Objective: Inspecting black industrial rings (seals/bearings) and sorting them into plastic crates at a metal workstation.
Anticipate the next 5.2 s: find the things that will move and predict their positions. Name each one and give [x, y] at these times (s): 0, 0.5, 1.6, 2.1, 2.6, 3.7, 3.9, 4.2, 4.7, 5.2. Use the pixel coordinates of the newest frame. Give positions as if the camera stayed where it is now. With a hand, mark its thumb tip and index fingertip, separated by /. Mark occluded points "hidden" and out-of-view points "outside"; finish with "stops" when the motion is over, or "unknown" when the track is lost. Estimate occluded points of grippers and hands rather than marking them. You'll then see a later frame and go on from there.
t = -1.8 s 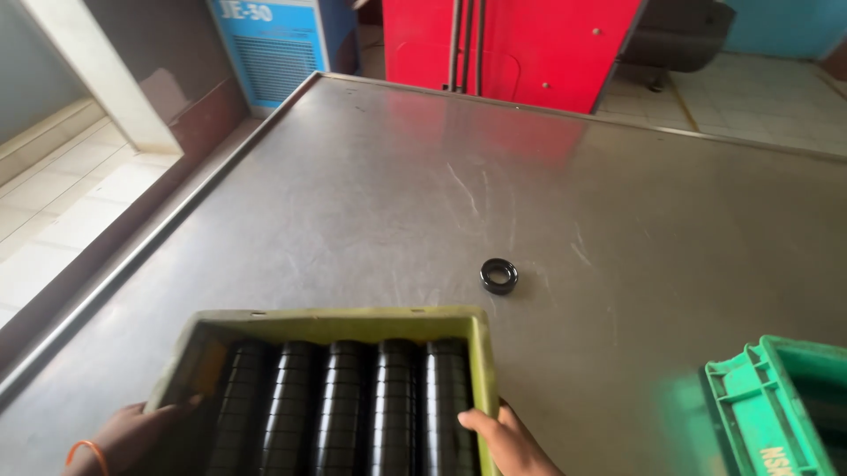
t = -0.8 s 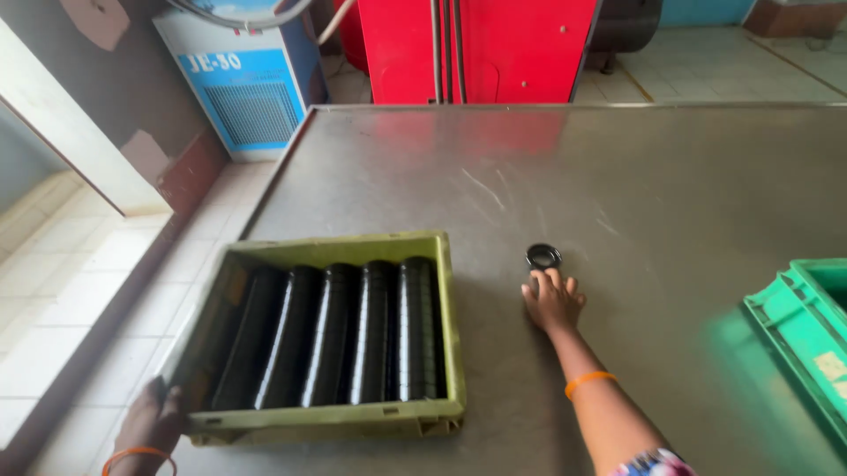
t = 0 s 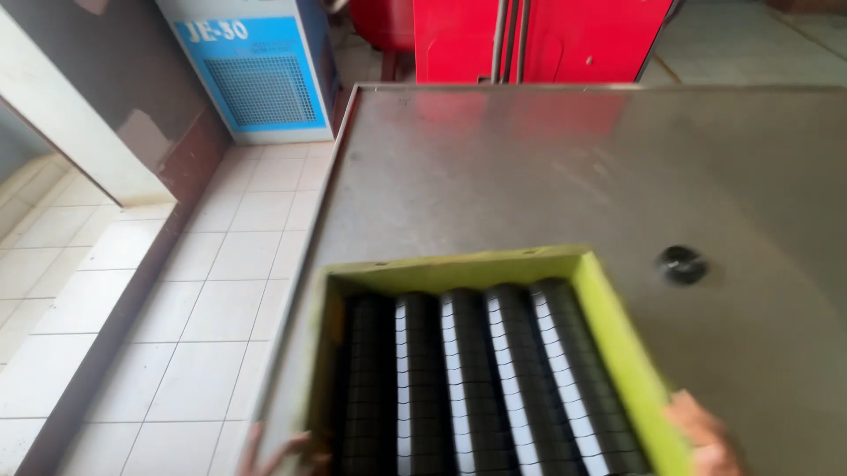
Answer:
olive green crate of black rings: [476, 383] [501, 297] [518, 268] [490, 277] [456, 262] [468, 309] stops
left hand: [299, 443]/[305, 421] [369, 356]/[375, 350] unknown
right hand: [698, 437]/[666, 405] [660, 344]/[654, 329] [416, 309]/[426, 306] [395, 325]/[403, 326] [322, 315]/[332, 324] [579, 306]/[599, 351] [563, 300]/[584, 342] [557, 301]/[573, 326] [551, 298]/[573, 348] [535, 282]/[572, 297]

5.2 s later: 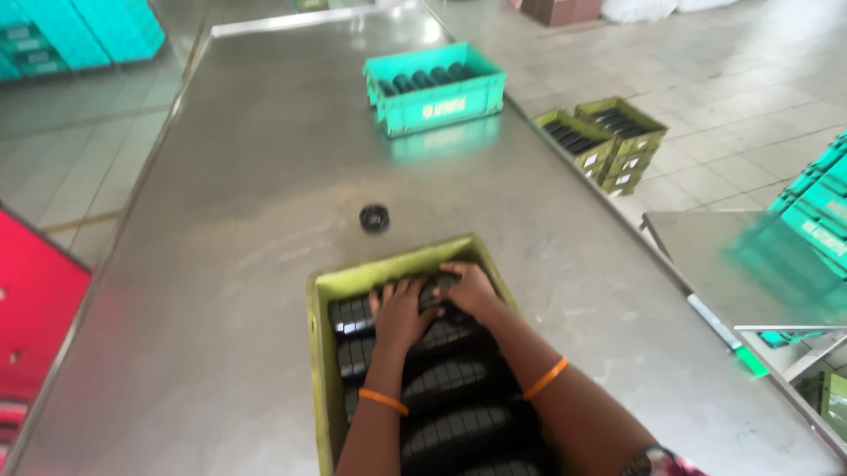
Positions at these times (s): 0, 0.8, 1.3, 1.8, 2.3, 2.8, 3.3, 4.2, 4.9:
olive green crate of black rings: [430, 383] [430, 383] [430, 383] [430, 383] [430, 383] [430, 383] [430, 383] [434, 369] [363, 430]
black ring: [434, 294] [562, 266] [517, 256] stops
black ring: [441, 288] [566, 257] [554, 272] stops
black ring: [447, 283] [573, 243] [570, 253] [572, 253] [584, 223] [571, 221] [575, 218] [553, 249] [553, 249]
black ring: hidden hidden hidden [468, 255] [474, 234] stops
black ring: hidden hidden hidden [470, 237] [477, 224] [507, 216] [502, 222] stops
black ring: hidden hidden hidden [479, 216] [483, 211] [511, 203] [479, 196] [466, 218] [466, 218]
left hand: [443, 313]/[424, 277] [454, 322]/[455, 316] [445, 322]/[468, 311] [483, 243]/[488, 212] [490, 238]/[494, 218] [517, 225]/[520, 207] [492, 194]/[487, 195] [447, 256]/[418, 271] [237, 361]/[213, 358]
right hand: [438, 292]/[444, 267] [558, 280]/[544, 248] [546, 282]/[540, 246] [551, 269]/[555, 244] [560, 246]/[567, 226] [550, 239]/[552, 232] [552, 235]/[553, 231] [532, 412]/[542, 360] [389, 343]/[367, 315]

